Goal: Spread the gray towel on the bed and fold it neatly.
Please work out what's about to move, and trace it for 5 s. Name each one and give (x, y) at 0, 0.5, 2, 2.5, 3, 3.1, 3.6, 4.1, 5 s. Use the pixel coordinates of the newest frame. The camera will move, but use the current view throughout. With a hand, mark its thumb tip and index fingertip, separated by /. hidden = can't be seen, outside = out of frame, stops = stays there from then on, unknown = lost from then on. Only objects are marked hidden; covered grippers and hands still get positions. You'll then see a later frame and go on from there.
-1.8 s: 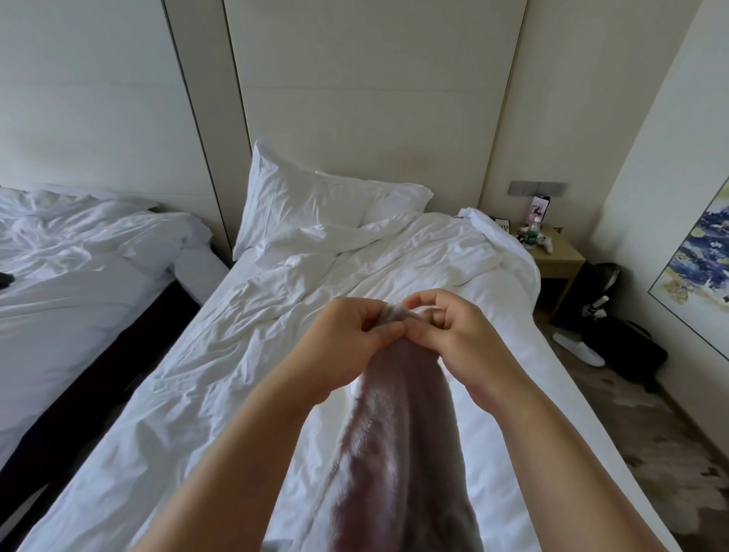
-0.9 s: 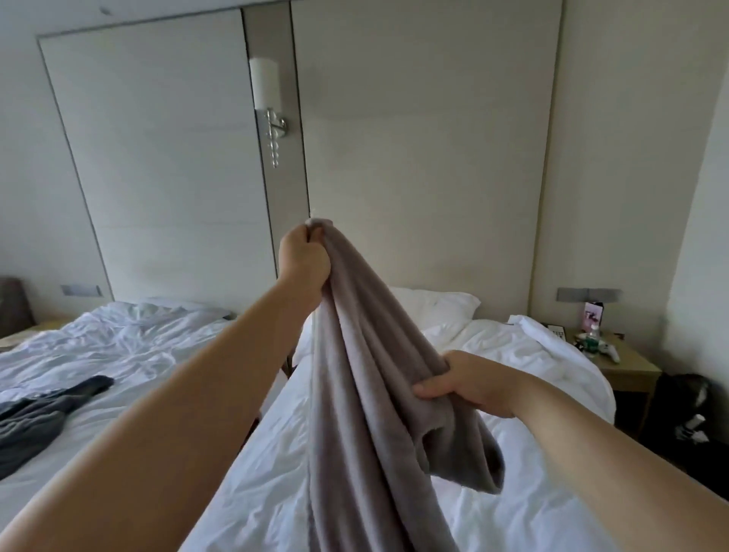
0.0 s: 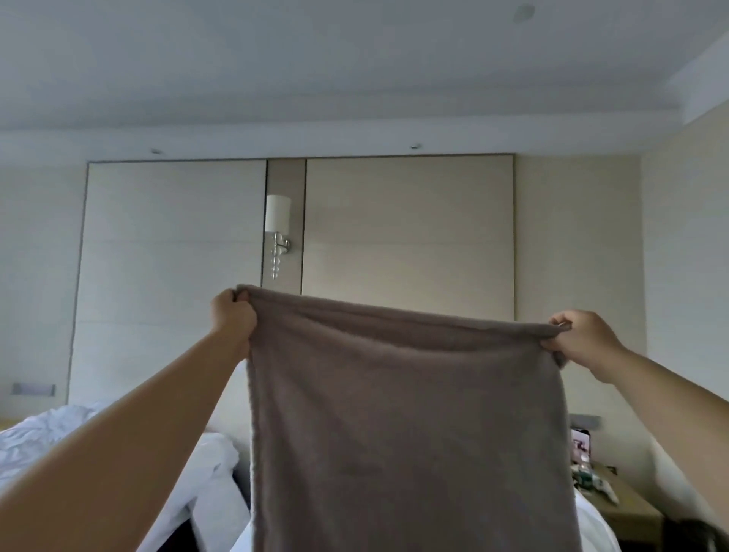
gray towel: (410, 438) (411, 487) outside outside outside outside outside outside outside
left hand: (241, 294)/(253, 295) (257, 337)/(269, 325) outside (371, 545)/outside outside outside outside outside outside
right hand: (545, 346)/(547, 340) (568, 402)/(565, 390) outside outside outside outside outside outside outside

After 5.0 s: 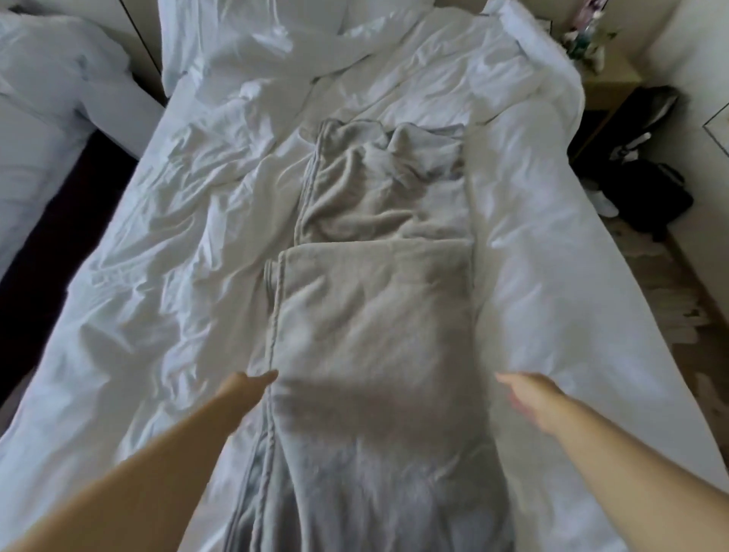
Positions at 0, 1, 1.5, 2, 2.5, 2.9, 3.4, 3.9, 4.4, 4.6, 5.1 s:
gray towel: (382, 341) (381, 326) (379, 323) (370, 361) (349, 471) outside hidden outside outside outside outside
left hand: (277, 370)/(256, 389) (283, 422)/(266, 436) (279, 458)/(266, 463) (248, 535)/outside outside outside unknown
right hand: (492, 374)/(501, 384) (482, 438)/(489, 442) (502, 493)/(501, 437) (508, 537)/(507, 528) outside outside unknown

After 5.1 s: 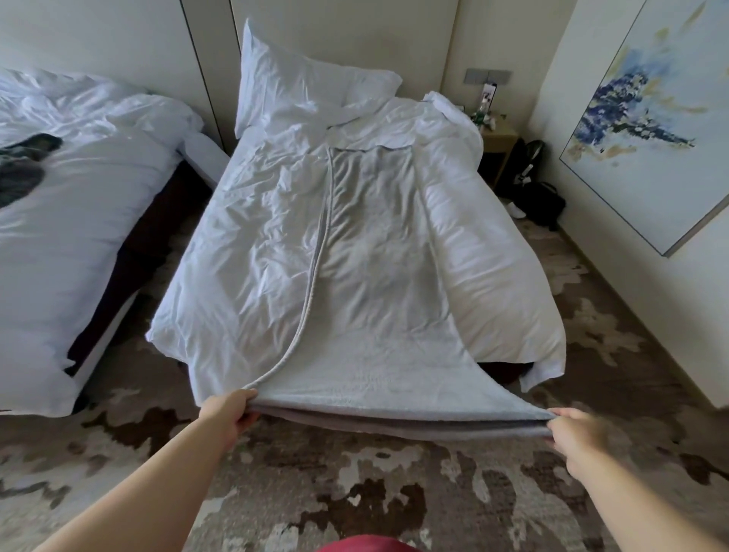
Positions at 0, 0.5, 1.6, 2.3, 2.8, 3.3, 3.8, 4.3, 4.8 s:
gray towel: (382, 294) (376, 258) (377, 266) (377, 281) (377, 243) (377, 291) (377, 275) (377, 233) (380, 232)
left hand: (258, 391)/(247, 394) (274, 308)/(275, 300) (319, 329)/(318, 333) (321, 327)/(320, 330) (304, 283)/(304, 285) (276, 341)/(278, 350) (284, 328)/(292, 334) (301, 249)/(309, 256) (323, 265)/(319, 276)
right hand: (554, 427)/(544, 414) (505, 326)/(509, 322) (445, 336)/(445, 337) (435, 325)/(434, 326) (475, 306)/(474, 302) (481, 382)/(484, 378) (490, 345)/(490, 341) (477, 260)/(474, 258) (444, 276)/(441, 277)

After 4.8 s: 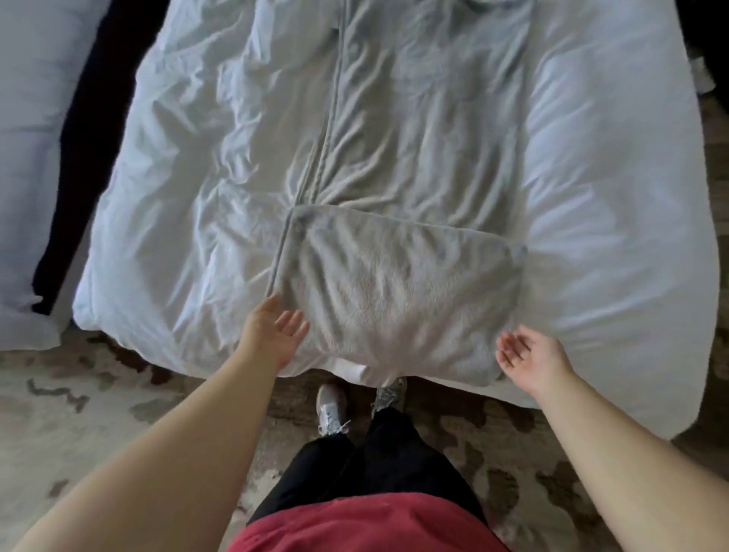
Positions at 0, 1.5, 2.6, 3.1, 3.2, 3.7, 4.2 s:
gray towel: (410, 216) (399, 235) (366, 353) (403, 242) (398, 228) stops
left hand: (284, 298)/(284, 302) (236, 319)/(242, 323) (204, 410)/(224, 416) (269, 194)/(287, 213) (287, 211)/(299, 226) (295, 257)/(298, 273) (283, 324)/(287, 341)
right hand: (514, 329)/(507, 331) (591, 347)/(575, 327) (551, 501)/(546, 497) (562, 259)/(550, 269) (527, 254)/(515, 259) (510, 277)/(502, 280) (481, 371)/(470, 385)

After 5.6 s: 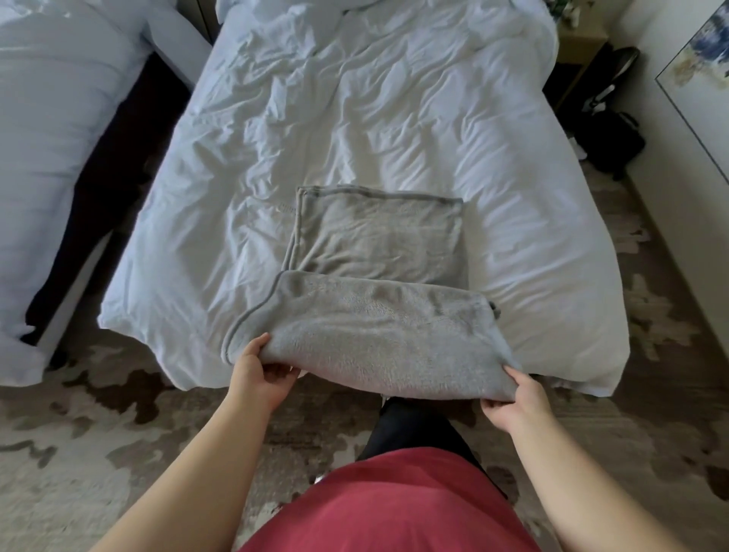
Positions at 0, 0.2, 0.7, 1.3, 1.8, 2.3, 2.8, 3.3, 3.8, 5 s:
gray towel: (378, 298) (379, 264) (390, 210) (388, 228) (385, 223) (386, 217) (384, 226) (383, 210) (376, 209) (390, 217)
left hand: (278, 329)/(281, 338) (283, 272)/(294, 280) (334, 196)/(337, 198) (326, 197)/(302, 207) (319, 188)/(316, 193) (313, 179)/(296, 173) (341, 196)/(335, 189) (340, 191)/(334, 186) (318, 192)/(314, 180) (482, 257)/(485, 260)
right hand: (495, 363)/(495, 364) (504, 299)/(503, 301) (460, 206)/(457, 209) (450, 196)/(462, 217) (456, 204)/(462, 210) (459, 197)/(475, 203) (394, 203)/(399, 192) (367, 187)/(374, 176) (357, 207)/(365, 201) (448, 210)/(445, 202)

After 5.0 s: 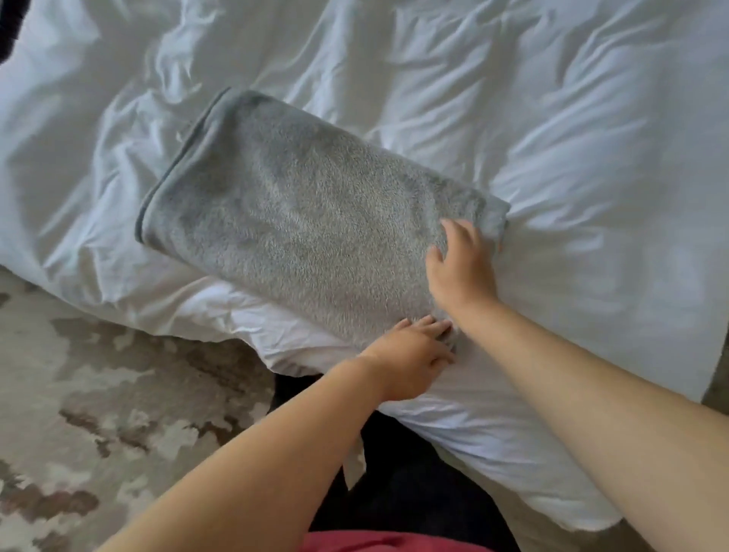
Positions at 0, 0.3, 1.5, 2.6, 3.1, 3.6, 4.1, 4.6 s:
gray towel: (325, 222) (335, 223) (336, 221) (216, 167) (238, 182) (246, 198) (225, 184) (210, 175)
left hand: (443, 357)/(453, 352) (366, 281)/(358, 249) (411, 269)/(398, 259) (163, 181)/(162, 178) (187, 210)/(178, 195) (165, 203)/(167, 221) (132, 87)/(113, 87) (202, 175)/(196, 136)
right hand: (434, 243)/(443, 219) (408, 224)/(417, 191) (435, 246)/(423, 250) (202, 169)/(204, 147) (219, 113)/(233, 81) (218, 119)/(270, 113) (281, 127)/(295, 170) (207, 118)/(230, 78)

